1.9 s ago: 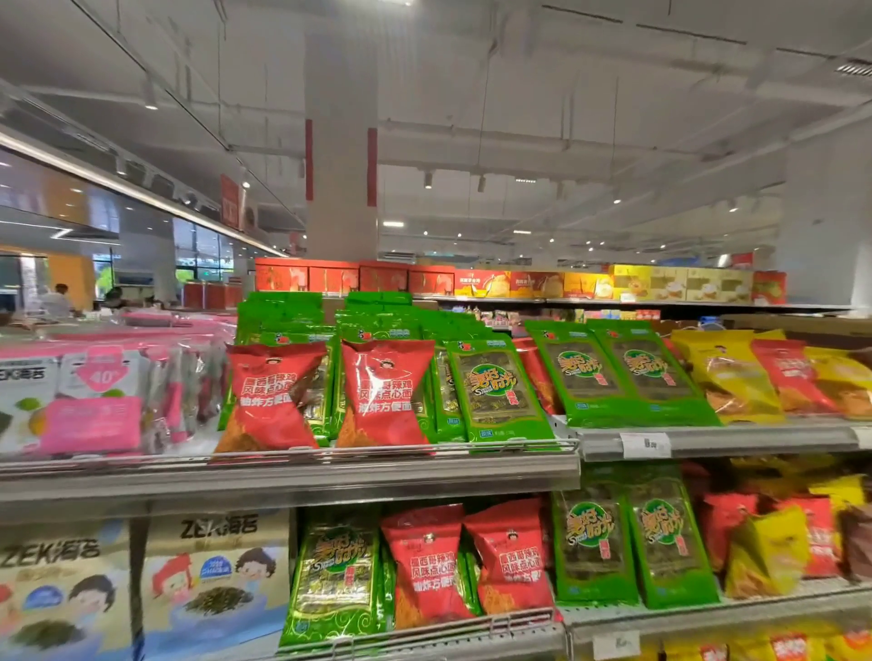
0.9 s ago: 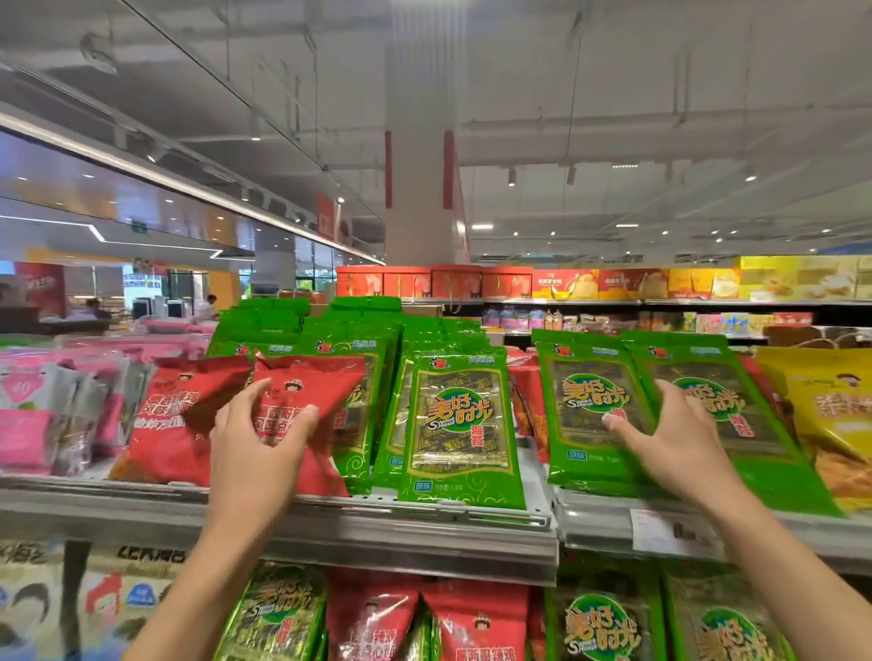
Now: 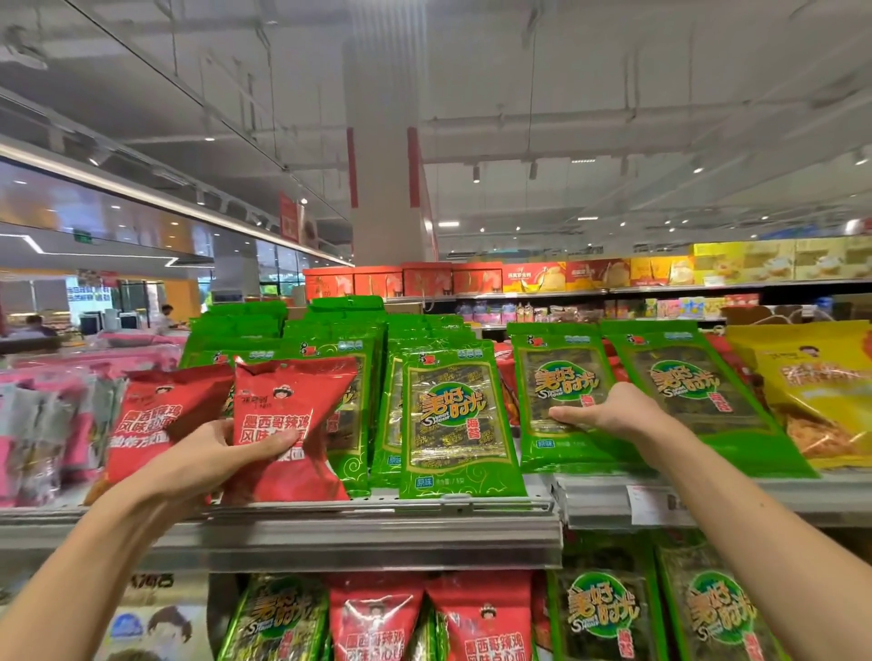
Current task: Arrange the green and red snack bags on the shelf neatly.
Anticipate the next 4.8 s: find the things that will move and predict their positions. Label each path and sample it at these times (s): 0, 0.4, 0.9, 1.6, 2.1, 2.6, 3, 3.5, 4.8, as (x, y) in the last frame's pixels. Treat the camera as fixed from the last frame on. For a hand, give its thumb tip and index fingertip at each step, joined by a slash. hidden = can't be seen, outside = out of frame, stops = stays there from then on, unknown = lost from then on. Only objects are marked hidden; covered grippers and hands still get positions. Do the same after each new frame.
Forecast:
red noodle snack bag: (287, 428) (289, 421) (467, 343) (590, 392) stops
green seaweed pack: (567, 395) (568, 381) (666, 328) (724, 382) (519, 365) (320, 392) (306, 413) (334, 413) (334, 413)
red noodle snack bag: (161, 425) (161, 425) (161, 425) (161, 425) (161, 425) (161, 425) (161, 425) (163, 429) (440, 389)
left hand: (294, 437)/(281, 448) (303, 439)/(294, 442) (506, 358)/(483, 359) (639, 396)/(604, 410) (381, 480)/(355, 475) (240, 509)/(227, 513) (217, 509)/(230, 499) (148, 456)/(118, 438) (489, 426)/(454, 402)
right hand: (546, 413)/(596, 424) (565, 401)/(600, 409) (657, 351)/(691, 349) (727, 413)/(736, 398) (508, 405)/(526, 395) (292, 411)/(369, 405) (279, 438)/(366, 427) (288, 437)/(358, 449) (718, 402)/(753, 407)

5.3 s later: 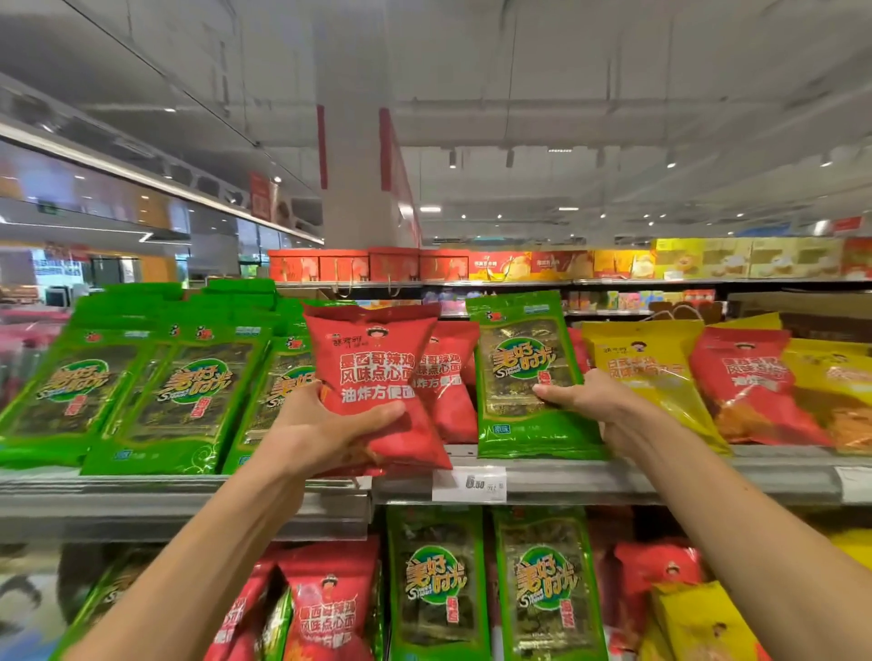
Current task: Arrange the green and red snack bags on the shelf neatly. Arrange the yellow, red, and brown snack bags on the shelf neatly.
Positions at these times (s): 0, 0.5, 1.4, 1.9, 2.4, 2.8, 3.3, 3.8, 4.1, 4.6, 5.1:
red noodle snack bag: (376, 386) (538, 374) (539, 383) (532, 386) (526, 389) stops
green seaweed pack: (529, 373) (663, 334) (695, 369) (525, 354) (227, 353) (71, 361) (43, 394) (43, 395) (43, 395) hidden hidden
left hand: (405, 413)/(382, 398) (584, 392)/(534, 372) (578, 398)/(537, 403) (390, 423)/(379, 427) (45, 484)/(14, 488) outside outside (74, 416)/(77, 422) (260, 427)/(255, 433) (568, 433)/(567, 439) (693, 384)/(614, 356)
right hand: (527, 391)/(552, 397) (663, 361)/(686, 368) (700, 398)/(707, 396) (508, 383)/(531, 374) (191, 385)/(222, 378) (31, 378)/(121, 372) (31, 414)/(57, 422) (152, 414)/(169, 420) (373, 448)/(380, 456) (745, 489)/(757, 506) (781, 394)/(793, 391)

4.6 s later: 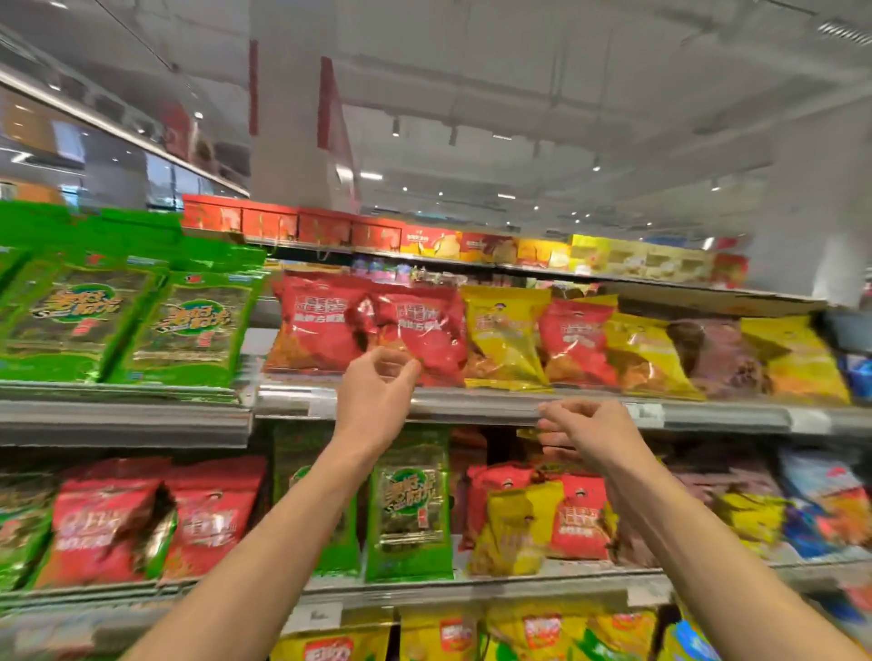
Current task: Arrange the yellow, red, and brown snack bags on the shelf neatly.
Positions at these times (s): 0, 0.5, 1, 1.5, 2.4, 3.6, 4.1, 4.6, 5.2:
yellow snack bag: (504, 337) (504, 337) (517, 339) (506, 315) (570, 341) stops
red noodle snack bag: (579, 342) (579, 342) (577, 345) (594, 321) (668, 330) (495, 339) (489, 342) stops
left hand: (416, 356)/(415, 361) (526, 334)/(478, 311) (531, 353)/(512, 363) (529, 330)/(508, 325) (597, 354)/(572, 359) (513, 367)/(486, 383) (628, 355)/(620, 366) (753, 355)/(717, 346) (746, 368)/(703, 355)
right hand: (537, 404)/(542, 415) (588, 347)/(599, 347) (556, 349)/(569, 342) (581, 331)/(590, 325) (654, 338)/(661, 334) (483, 346)/(498, 348) (657, 356)/(658, 358) (827, 362)/(826, 364) (785, 373)/(779, 370)

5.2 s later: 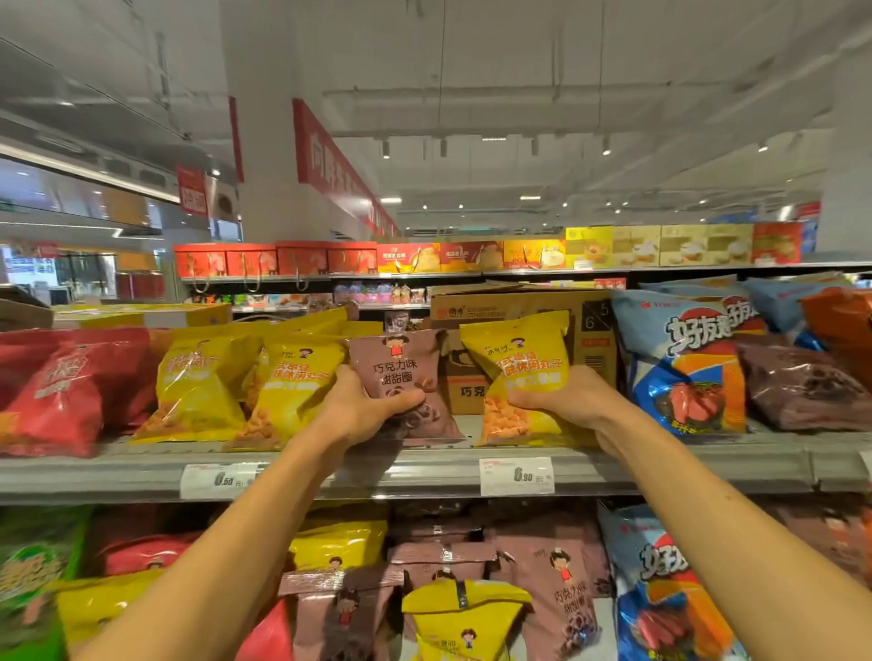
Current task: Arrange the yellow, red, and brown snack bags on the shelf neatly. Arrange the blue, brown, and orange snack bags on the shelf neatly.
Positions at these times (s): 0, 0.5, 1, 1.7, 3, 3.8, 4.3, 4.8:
brown chocolate snack bag: (405, 386) (462, 359) (569, 378) (565, 383) stops
yellow snack bag: (522, 379) (605, 342) (701, 401) (484, 357) (383, 375) (384, 384) stops
blue chip bag: (685, 361) (685, 361) (685, 361) (685, 361) (685, 361) (685, 361) (675, 368) (730, 354)
brown chocolate snack bag: (804, 386) (804, 386) (804, 386) (804, 386) (804, 386) (804, 386) (786, 383) (808, 361)
left hand: (420, 398)/(391, 381) (490, 382)/(433, 353) (603, 395)/(531, 367) (414, 449)/(374, 435) (400, 423)/(385, 436) (741, 385)/(674, 354) (750, 368)/(697, 387) (736, 355)/(711, 374)
right hand: (504, 399)/(523, 393) (580, 365)/(603, 349) (676, 424)/(702, 412) (463, 383)/(483, 372) (391, 394)/(444, 385) (845, 373)/(851, 371) (774, 372)/(761, 375) (787, 364)/(801, 355)

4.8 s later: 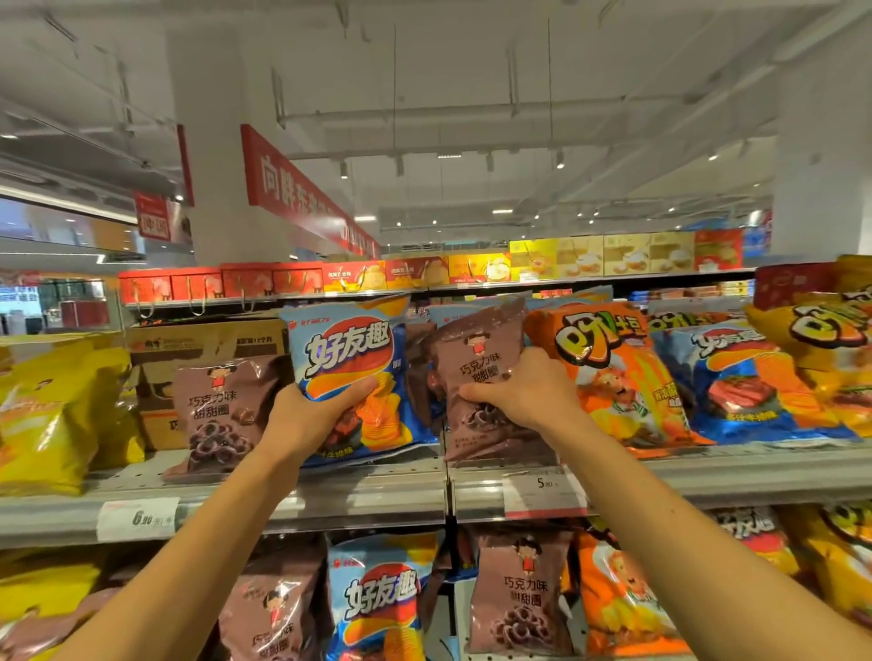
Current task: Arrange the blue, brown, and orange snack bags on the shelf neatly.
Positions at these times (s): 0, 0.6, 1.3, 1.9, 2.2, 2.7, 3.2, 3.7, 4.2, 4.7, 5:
blue chip bag: (357, 380) (492, 382) (483, 384) stops
brown chocolate snack bag: (488, 382) (641, 379) (499, 379) (371, 400) (368, 399) (362, 403) stops
orange potato stick bag: (616, 375) (616, 375) (616, 375) (616, 375) (616, 375) (616, 375) (616, 375) (624, 379) (615, 379) (702, 352) (733, 369)
blue chip bag: (747, 382) (747, 382) (747, 382) (747, 382) (747, 382) (747, 382) (747, 382) (739, 381) (754, 363) outside outside
left hand: (373, 380)/(352, 401) (513, 380)/(489, 409) (423, 460)/(376, 444) (333, 470)/(319, 448) (342, 460)/(322, 449) (480, 426)/(473, 435) (687, 399)/(599, 379) (663, 386)/(638, 417) (673, 388)/(622, 396) (773, 367)/(688, 353) (783, 374)/(741, 376)
right hand: (454, 386)/(498, 375) (606, 381)/(652, 397) (461, 384)/(505, 371) (329, 408)/(383, 409) (327, 400)/(392, 406) (567, 403)/(574, 401) (803, 398)/(815, 386) (728, 382)/(727, 388) (735, 381)/(762, 388) outside outside

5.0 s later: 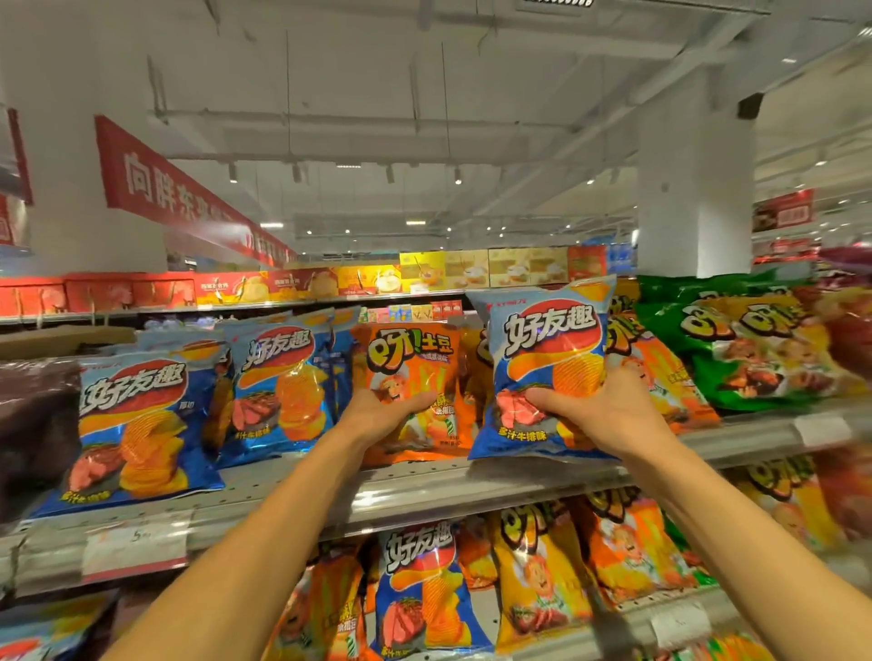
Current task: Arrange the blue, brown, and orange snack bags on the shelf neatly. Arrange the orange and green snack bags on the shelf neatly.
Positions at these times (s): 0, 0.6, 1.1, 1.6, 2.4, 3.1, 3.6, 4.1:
blue chip bag: (548, 371) (454, 363) (273, 366) (268, 405) (258, 407) (293, 409) stops
orange potato stick bag: (654, 368) (654, 368) (654, 368) (654, 368) (654, 368) (654, 368) (631, 376) (620, 364)
left hand: (436, 394)/(416, 397) (375, 471)/(332, 435) (234, 487)/(199, 495) (226, 484)/(198, 493) (259, 475)/(227, 483) (549, 386)/(495, 372) (578, 376)/(534, 408) (558, 382)/(527, 405)
right hand: (524, 390)/(556, 407) (428, 382)/(462, 400) (240, 381)/(283, 395) (241, 426)/(283, 438) (265, 425)/(319, 398) (655, 355)/(662, 349) (637, 367)/(634, 381) (618, 372)/(628, 371)

